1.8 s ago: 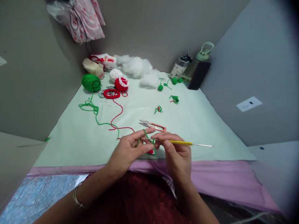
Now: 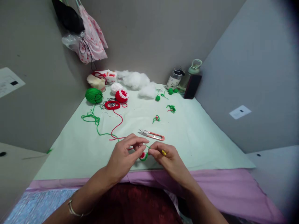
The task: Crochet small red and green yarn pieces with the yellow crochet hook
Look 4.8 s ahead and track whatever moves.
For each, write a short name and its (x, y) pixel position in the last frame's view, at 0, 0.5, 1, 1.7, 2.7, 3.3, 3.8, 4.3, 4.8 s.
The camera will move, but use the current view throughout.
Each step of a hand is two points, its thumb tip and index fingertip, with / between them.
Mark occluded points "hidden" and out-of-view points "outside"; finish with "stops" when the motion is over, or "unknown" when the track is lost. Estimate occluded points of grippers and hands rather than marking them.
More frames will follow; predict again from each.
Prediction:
yellow crochet hook: (164, 153) (170, 146) (173, 114) (158, 120) (156, 118) (152, 123) (153, 123) (154, 122) (156, 120)
small red, white and green crocheted piece: (143, 156) (140, 151) (144, 126) (144, 120) (145, 121) (140, 126) (141, 124) (142, 123) (142, 121)
left hand: (146, 147)/(149, 146) (145, 149)/(144, 153) (148, 123)/(145, 120) (144, 119)/(142, 122) (145, 124)/(142, 124) (143, 119)/(138, 128) (143, 119)/(138, 124) (144, 119)/(139, 122) (142, 118)/(139, 121)
right hand: (147, 149)/(147, 158) (152, 145)/(151, 154) (157, 112)/(155, 111) (143, 123)/(144, 120) (143, 120)/(145, 122) (139, 126)/(144, 130) (140, 124)/(142, 128) (142, 123)/(143, 128) (144, 122)/(143, 125)

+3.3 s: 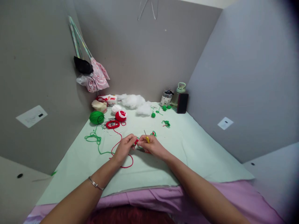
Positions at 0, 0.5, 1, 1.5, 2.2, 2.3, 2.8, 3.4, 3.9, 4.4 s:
yellow crochet hook: (148, 139) (148, 139) (149, 138) (151, 136) (160, 130) (166, 125) (159, 127) (153, 133) (153, 137) (170, 150)
small red, white and green crocheted piece: (136, 142) (136, 141) (138, 140) (138, 138) (140, 136) (155, 128) (152, 120) stops
red yarn strand: (114, 147) (114, 147) (114, 147) (114, 147) (114, 147) (114, 147) (117, 136) (129, 137) (137, 145) (138, 158)
left hand: (139, 136)/(135, 144) (139, 136)/(135, 140) (140, 136)/(136, 139) (139, 135)/(137, 138) (139, 135)/(137, 141) (142, 140)/(140, 144) (120, 127)/(119, 131) (129, 136)/(128, 138) (138, 148)/(139, 145) (138, 154)/(140, 157)
right hand: (136, 142)/(141, 146) (136, 141)/(139, 144) (138, 140)/(140, 144) (140, 138)/(140, 142) (149, 130)/(148, 135) (156, 124)/(153, 127) (157, 129)/(154, 127) (143, 136)/(141, 136) (141, 138)/(141, 139) (154, 146)/(150, 144)

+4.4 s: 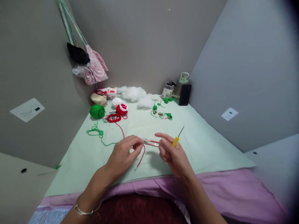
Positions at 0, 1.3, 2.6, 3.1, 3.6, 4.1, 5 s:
yellow crochet hook: (176, 142) (167, 153) (170, 152) (163, 156) (165, 155) (179, 151) (178, 178)
red yarn strand: (143, 150) (152, 152) (149, 151) (147, 153) stops
left hand: (143, 146)/(145, 150) (153, 157)/(147, 158) (146, 148)/(145, 153) (153, 154)/(149, 158) (152, 155)/(149, 155) (146, 151)/(144, 154) (150, 151)/(146, 156)
right hand: (160, 138)/(154, 136) (151, 154)/(150, 157) (154, 150)/(156, 156) (149, 157)/(149, 164) (149, 157)/(151, 161) (170, 143)/(157, 156) (158, 163)/(153, 164)

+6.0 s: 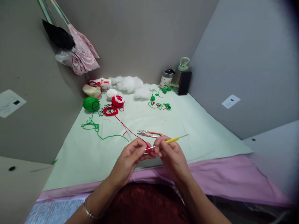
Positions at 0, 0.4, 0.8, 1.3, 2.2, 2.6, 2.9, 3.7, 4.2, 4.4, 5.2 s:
yellow crochet hook: (171, 141) (159, 142) (128, 131) (123, 131) (126, 145) (128, 151) (129, 153) (133, 144) (168, 141) (168, 145) (170, 140)
red yarn strand: (149, 149) (139, 143) (110, 134) (106, 134) (110, 147) (113, 152) (113, 153) (118, 146) (144, 139) (142, 141) (152, 147)
orange thread snips: (151, 134) (151, 134) (145, 134) (149, 131) (177, 118) (156, 121) (132, 117) (187, 110) (189, 113) stops
left hand: (147, 145)/(147, 152) (137, 141)/(138, 147) (110, 132)/(109, 137) (104, 131)/(104, 135) (111, 144)/(111, 148) (112, 149)/(113, 156) (113, 149)/(114, 155) (120, 142)/(118, 144) (143, 135)/(143, 143) (141, 136)/(142, 143) (134, 129)/(135, 143)
right hand: (162, 140)/(156, 146) (148, 146)/(146, 139) (150, 140)/(149, 143) (155, 134)/(154, 135) (180, 124)/(180, 126) (162, 123)/(161, 125) (133, 122)/(135, 119) (183, 110)/(183, 108) (154, 141)/(147, 136) (153, 140)/(145, 140) (156, 144)/(159, 144)

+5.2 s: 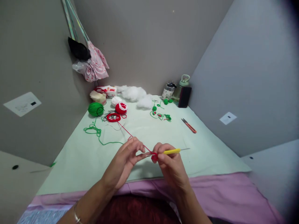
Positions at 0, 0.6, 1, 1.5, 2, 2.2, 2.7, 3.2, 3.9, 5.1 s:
yellow crochet hook: (171, 151) (175, 150) (176, 152) (175, 154) (175, 156) (175, 158) (176, 161) (169, 176) (177, 156) (176, 160)
red yarn strand: (154, 156) (159, 151) (158, 151) (157, 154) (154, 153) (154, 152) (152, 153) (150, 151) (150, 154) (154, 155)
left hand: (138, 137)/(138, 151) (153, 149)/(159, 142) (158, 152)/(158, 141) (157, 155)/(155, 135) (158, 160)/(153, 134) (154, 152)/(153, 137) (154, 152)/(151, 137) (153, 152)/(148, 135) (153, 153)/(150, 136) (159, 158)/(154, 139)
right hand: (158, 154)/(161, 153) (164, 152)/(164, 152) (162, 150)/(163, 149) (159, 151)/(160, 150) (158, 152)/(159, 151) (157, 153)/(158, 152) (157, 155)/(156, 153) (154, 158)/(149, 153) (159, 152)/(156, 152) (161, 153)/(156, 153)

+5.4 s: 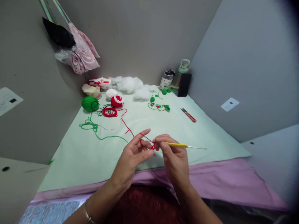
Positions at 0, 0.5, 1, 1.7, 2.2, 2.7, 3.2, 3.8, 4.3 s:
yellow crochet hook: (177, 145) (167, 165) (177, 139) (188, 148) (166, 175) (183, 143) (185, 144) (181, 140) (188, 149)
red yarn strand: (152, 146) (149, 139) (151, 144) (150, 145) (151, 143) (150, 146) (150, 144) (153, 148) (151, 145)
left hand: (155, 148)/(150, 130) (153, 146)/(146, 127) (153, 144)/(152, 132) (152, 144)/(151, 134) (154, 145)/(151, 133) (152, 143)/(150, 134) (151, 143)/(149, 133) (153, 146)/(153, 135) (153, 145)/(152, 135)
right hand: (160, 142)/(155, 142) (155, 148)/(148, 142) (165, 138)/(159, 140) (168, 146)/(160, 147) (155, 154)/(148, 148) (169, 143)/(163, 144) (168, 143)/(162, 145) (168, 141)/(160, 145) (168, 147)/(160, 146)

